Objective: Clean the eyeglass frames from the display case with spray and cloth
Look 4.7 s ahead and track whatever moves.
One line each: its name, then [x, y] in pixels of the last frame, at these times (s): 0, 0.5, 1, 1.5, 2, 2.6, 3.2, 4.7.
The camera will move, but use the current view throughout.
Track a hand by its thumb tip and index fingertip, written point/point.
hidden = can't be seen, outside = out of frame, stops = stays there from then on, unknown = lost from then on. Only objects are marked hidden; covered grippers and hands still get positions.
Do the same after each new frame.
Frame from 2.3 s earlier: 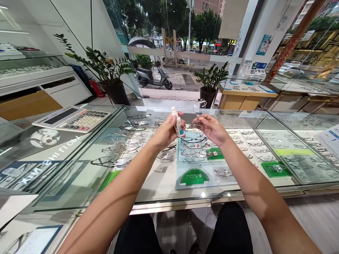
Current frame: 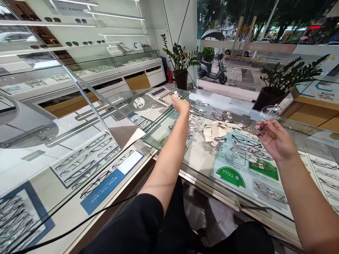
thin metal-framed eyeglasses: [266, 119] [267, 118] [268, 118] [272, 118] [273, 118] [272, 118] [278, 116] [275, 127]
small white spray bottle: [176, 99] [176, 101] [176, 104] [182, 108] stops
beige cleaning cloth: [217, 131] [217, 131] [217, 131] [217, 131] [235, 128] [235, 124] [258, 129] [257, 146]
right hand: [266, 124]/[267, 124] [267, 124]/[268, 124] [268, 123]/[269, 124] [272, 122]/[272, 123] [272, 122]/[271, 123] [274, 122]/[273, 123] [282, 120]/[279, 122] [273, 122]/[269, 124]

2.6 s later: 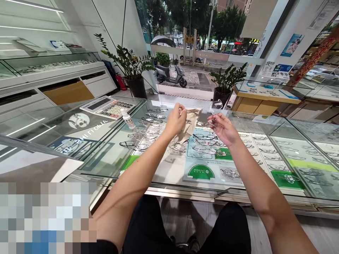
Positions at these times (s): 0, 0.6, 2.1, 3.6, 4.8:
thin metal-framed eyeglasses: [214, 114] [216, 112] [216, 121] [215, 119] [211, 118]
beige cleaning cloth: [188, 126] [197, 128] [204, 142] [207, 135] [204, 133]
left hand: [184, 111]/[186, 111] [202, 111]/[195, 114] [216, 134]/[213, 132] [217, 136]/[214, 128] [211, 122]/[204, 132]

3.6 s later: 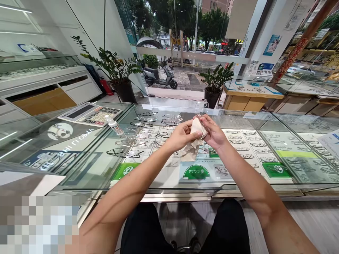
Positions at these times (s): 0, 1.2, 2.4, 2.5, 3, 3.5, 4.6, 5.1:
thin metal-framed eyeglasses: [203, 119] [199, 118] [196, 126] [196, 125] [195, 131] [193, 132] [214, 109] [217, 108]
beige cleaning cloth: [195, 135] [192, 134] [191, 133] [192, 134] [190, 133] [189, 135] hidden [199, 172]
left hand: [206, 135]/[203, 128] [198, 122]/[194, 132] [194, 121]/[192, 122] [196, 126]/[194, 120] [191, 117]/[189, 125] [194, 120]/[189, 124] unknown
right hand: [201, 118]/[203, 120] [200, 122]/[199, 121] [197, 125]/[198, 129] [198, 125]/[198, 128] [195, 129]/[196, 132] [194, 130]/[193, 133] [223, 112]/[221, 116] [224, 109]/[223, 113]

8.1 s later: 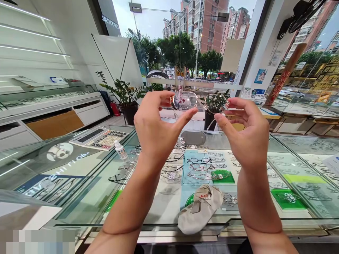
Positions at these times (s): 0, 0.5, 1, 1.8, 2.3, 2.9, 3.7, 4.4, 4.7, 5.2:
left hand: [196, 113]/[178, 93] [195, 115]/[181, 97] [199, 113]/[183, 98] [197, 114]/[183, 98] [196, 115]/[182, 101] [198, 114]/[181, 101] [197, 113]/[179, 98] [195, 108]/[181, 84] [193, 108]/[177, 86] [197, 112]/[180, 89]
right hand: [218, 117]/[226, 100] [218, 116]/[225, 103] [219, 116]/[226, 104] [219, 117]/[225, 104] [218, 116]/[225, 102] [218, 116]/[223, 102] [217, 116]/[222, 101] [225, 109]/[226, 96] [228, 108]/[227, 112] [235, 101]/[232, 100]

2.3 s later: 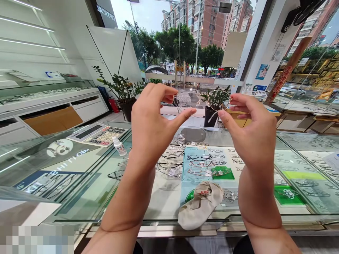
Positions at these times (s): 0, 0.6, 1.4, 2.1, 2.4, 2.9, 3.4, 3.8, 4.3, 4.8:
thin metal-framed eyeglasses: [202, 99] [203, 98] [202, 97] [202, 90] [201, 91] [203, 92] [204, 92] [205, 97] [207, 96] [211, 99]
left hand: [198, 110]/[182, 95] [200, 108]/[181, 95] [198, 108]/[179, 92] [196, 102]/[181, 76] [194, 102]/[177, 78] [199, 106]/[180, 81] [201, 108]/[184, 81] [202, 107]/[182, 84] [198, 97]/[177, 80] [201, 96]/[205, 102]
right hand: [220, 111]/[227, 96] [221, 112]/[225, 97] [220, 111]/[224, 96] [228, 104]/[230, 90] [231, 103]/[230, 107] [240, 95]/[236, 94] [241, 94]/[238, 93] [238, 95]/[237, 97] [244, 92]/[237, 97] [208, 111]/[209, 107]

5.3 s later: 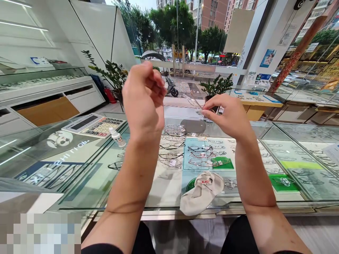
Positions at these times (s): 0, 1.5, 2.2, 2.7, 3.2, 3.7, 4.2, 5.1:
thin metal-framed eyeglasses: [204, 106] [201, 137] [196, 133] [192, 126] [192, 126] [191, 127] [192, 127] [193, 129]
left hand: [156, 62]/[148, 77] [116, 51]/[117, 56] [173, 62]/[161, 76] [188, 123]/[179, 128] [190, 131]/[183, 135] [191, 132]/[184, 135] [192, 132]/[184, 135] [190, 137]/[186, 138]
right hand: [197, 112]/[203, 114] [201, 143]/[201, 146] [196, 136]/[198, 136] [198, 131]/[195, 126] [198, 133]/[195, 128] [196, 134]/[192, 128] [204, 126]/[193, 129] [203, 126]/[193, 130]

